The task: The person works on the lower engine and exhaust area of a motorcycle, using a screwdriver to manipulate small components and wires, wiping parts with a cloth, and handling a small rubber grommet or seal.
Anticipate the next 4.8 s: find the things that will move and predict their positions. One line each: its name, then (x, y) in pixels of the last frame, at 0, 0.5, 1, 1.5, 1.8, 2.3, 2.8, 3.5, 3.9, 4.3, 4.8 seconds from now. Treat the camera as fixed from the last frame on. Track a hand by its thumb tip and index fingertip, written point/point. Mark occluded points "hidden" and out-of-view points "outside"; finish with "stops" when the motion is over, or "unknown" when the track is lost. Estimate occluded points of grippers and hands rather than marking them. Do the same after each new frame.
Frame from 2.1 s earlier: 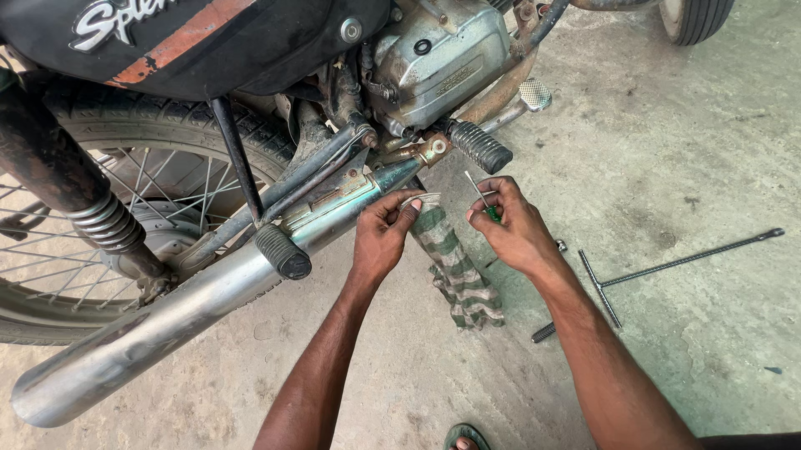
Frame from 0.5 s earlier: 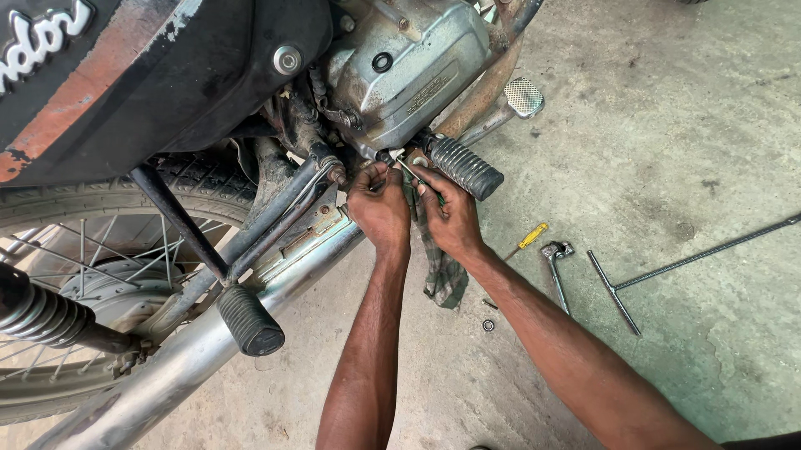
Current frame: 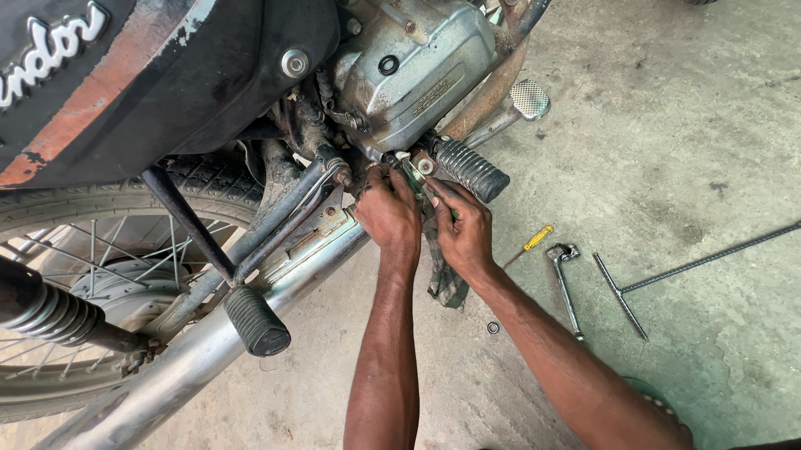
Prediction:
green-handled screwdriver: (424, 184) (414, 177) (411, 179) (409, 181) (404, 181) (405, 184) hidden hidden hidden hidden hidden
green striped cloth: (439, 256) (443, 262) (442, 278) (443, 267) (444, 276) (439, 284) (438, 268) (441, 265) (435, 261) stops
left hand: (392, 167)/(385, 170) (395, 169)/(389, 168) (397, 175)/(394, 169) (398, 188)/(402, 186) (390, 183)/(390, 181) (385, 186)/(389, 175) (398, 177)/(388, 171) (403, 168)/(391, 171) (412, 185)/(393, 175) (408, 219)/(402, 178) (406, 224)/(383, 185)
right hand: (435, 199)/(426, 177) (429, 190)/(418, 169) (415, 198)/(407, 166) (411, 178)/(400, 167) (416, 179)/(420, 168) (400, 184)/(403, 181) (416, 168)/(420, 162) (423, 177)/(419, 166) (411, 174)/(408, 155) (421, 171)/(418, 160) (419, 172)/(413, 162)

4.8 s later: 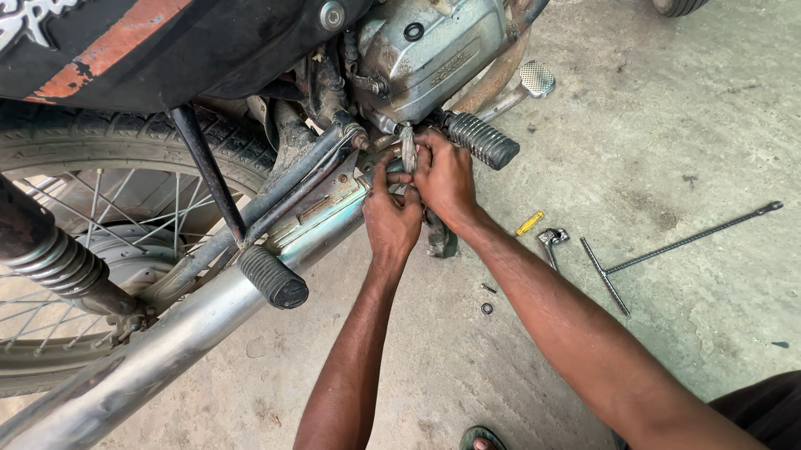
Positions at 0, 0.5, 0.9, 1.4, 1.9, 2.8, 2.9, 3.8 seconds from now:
green striped cloth: (436, 230) (421, 217) (407, 161) (409, 151) (404, 154) (400, 150) (403, 146) (403, 144)
left hand: (410, 194)/(391, 157) (397, 184)/(382, 162) (396, 194)/(382, 168) (399, 196)/(388, 172) (397, 188)/(389, 171) (399, 157)/(392, 146) (401, 153)/(392, 137) (407, 161)/(401, 146)
right hand: (423, 150)/(419, 141) (409, 164)/(416, 151) (421, 163)/(417, 147) (418, 159)/(420, 152) (412, 160)/(418, 153) (409, 153)/(404, 152) (409, 150)/(398, 161) (412, 166)/(408, 164)

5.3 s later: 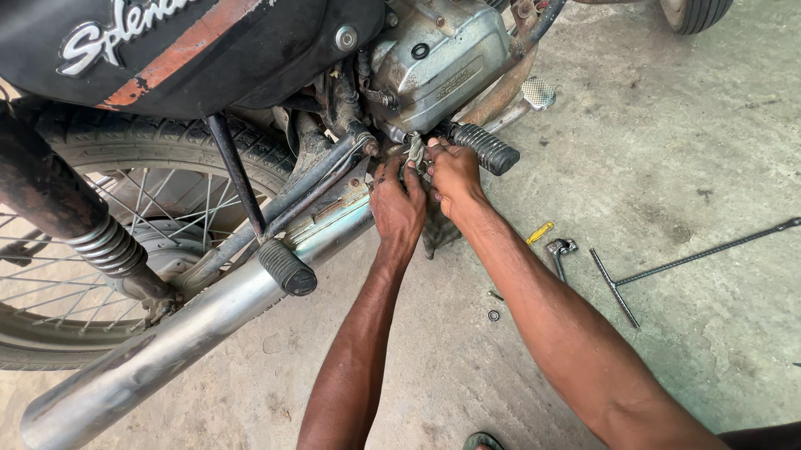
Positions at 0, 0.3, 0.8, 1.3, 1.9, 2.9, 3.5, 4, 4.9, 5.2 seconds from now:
green-handled screwdriver: hidden hidden hidden hidden (427, 179) (461, 181) (427, 155) hidden hidden hidden
green striped cloth: (432, 215) (437, 224) (432, 234) (441, 231) (420, 226) (416, 211) (429, 205) (420, 213) (422, 224) (423, 228)
left hand: (408, 163)/(400, 156) (403, 170)/(397, 164) (406, 201)/(402, 189) (416, 208)/(414, 198) (394, 195)/(392, 203) (406, 154)/(400, 151) (407, 151)/(401, 146) (402, 145)/(394, 143) (406, 150)/(403, 158) (435, 170)/(430, 175)
right hand: (429, 140)/(421, 153) (419, 139)/(415, 151) (430, 191)/(433, 177) (441, 165)/(432, 155) (429, 186)/(429, 176) (462, 188)/(462, 176) (435, 165)/(437, 155) (428, 163)/(430, 155) (424, 152)/(418, 140) (431, 157)/(425, 146)

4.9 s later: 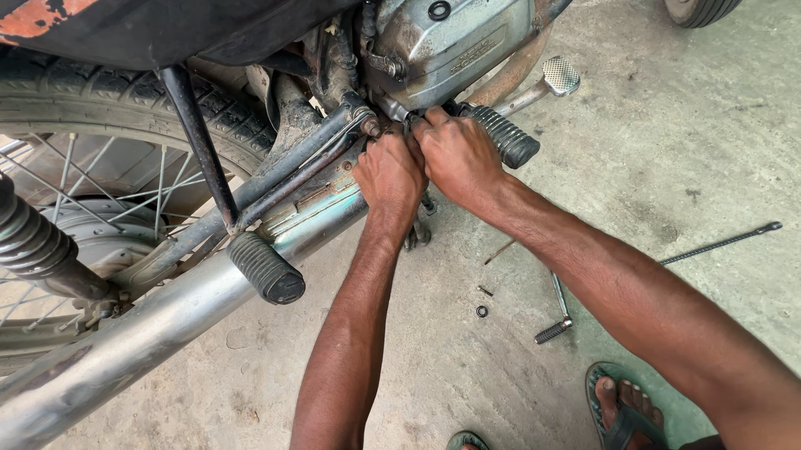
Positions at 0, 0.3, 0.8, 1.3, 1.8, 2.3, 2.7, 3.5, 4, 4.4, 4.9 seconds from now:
green-handled screwdriver: hidden hidden hidden hidden hidden hidden (427, 150) (455, 176) (455, 176) (448, 184) (457, 182)
green striped cloth: (419, 222) (420, 228) (421, 237) (431, 204) (428, 225) (416, 154) (427, 221) (430, 215) (436, 214) (433, 211) (428, 211)
left hand: (408, 139)/(403, 147) (438, 164)/(430, 169) (416, 188)/(408, 158) (425, 179)/(412, 152) (417, 162)/(414, 151) (402, 154)/(406, 141) (414, 178)/(410, 161) (414, 153)/(401, 146) (418, 146)/(419, 140) (415, 148)/(412, 146) (400, 154)/(417, 157)
right hand: (431, 143)/(425, 128) (436, 149)/(430, 136) (434, 164)/(435, 143) (436, 146)/(427, 130) (433, 141)/(421, 124) (423, 140)/(428, 130) (425, 154)/(422, 143) (455, 185)/(452, 173) (449, 179)/(447, 167) (444, 187)/(442, 174) (459, 189)/(453, 178)

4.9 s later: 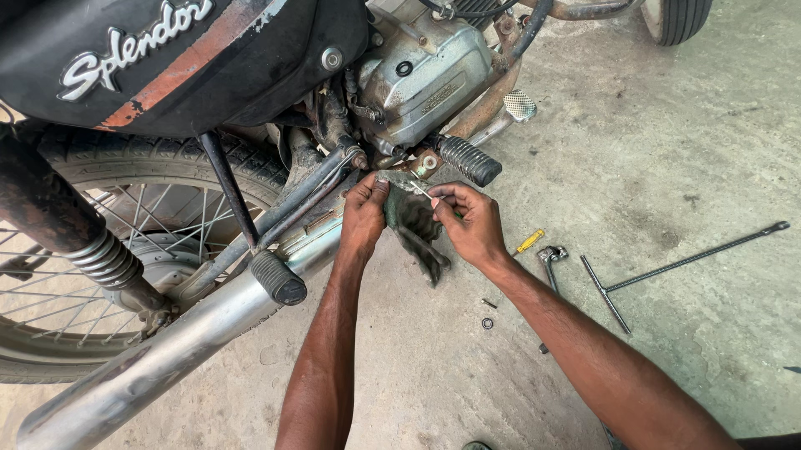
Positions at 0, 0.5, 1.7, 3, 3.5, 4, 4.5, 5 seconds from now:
green-handled screwdriver: (433, 199) (444, 192) (440, 176) (416, 179) stops
green striped cloth: (414, 225) (410, 232) (421, 219) (419, 212) (416, 200) (410, 194) (409, 189) (409, 185)
left hand: (386, 180)/(401, 181) (371, 182)/(394, 192) (399, 165)/(397, 162) (397, 165)/(397, 162) (402, 166)/(399, 161) (395, 160)/(386, 164) (394, 164)/(381, 171) (393, 162)/(380, 171)
right hand: (435, 204)/(431, 196) (422, 218)/(425, 191) (431, 180)/(429, 173) (421, 192)/(411, 184) (419, 187)/(410, 179) (416, 184)/(407, 177) (415, 185)/(406, 177) (421, 190)/(412, 182)

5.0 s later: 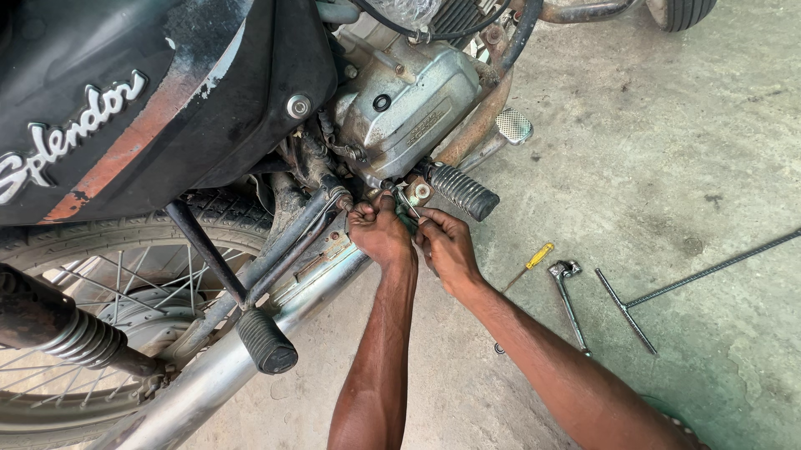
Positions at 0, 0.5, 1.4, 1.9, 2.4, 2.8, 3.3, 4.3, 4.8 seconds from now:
green-handled screwdriver: (413, 211) (412, 208) (401, 207) (403, 213) (410, 207) (416, 201) (432, 224) (421, 226) (447, 202)
green striped cloth: (407, 221) (407, 222) (397, 222) (432, 277) (436, 287) (429, 263) (422, 258) (412, 307) (427, 265)
left hand: (387, 197)/(374, 210) (389, 196)/(382, 208) (389, 201)/(391, 205) (387, 203)/(386, 203) (398, 208)/(393, 197) (399, 205)/(396, 202) (389, 218)/(396, 228) (397, 252)/(398, 236) (402, 206)/(397, 203)
right hand: (421, 226)/(409, 217) (416, 220)/(404, 210) (399, 216)/(391, 210) (404, 216)/(396, 208) (414, 212)/(412, 192) (415, 210)/(411, 194) (436, 236)/(428, 221) (412, 246)/(410, 249) (433, 218)/(433, 211)

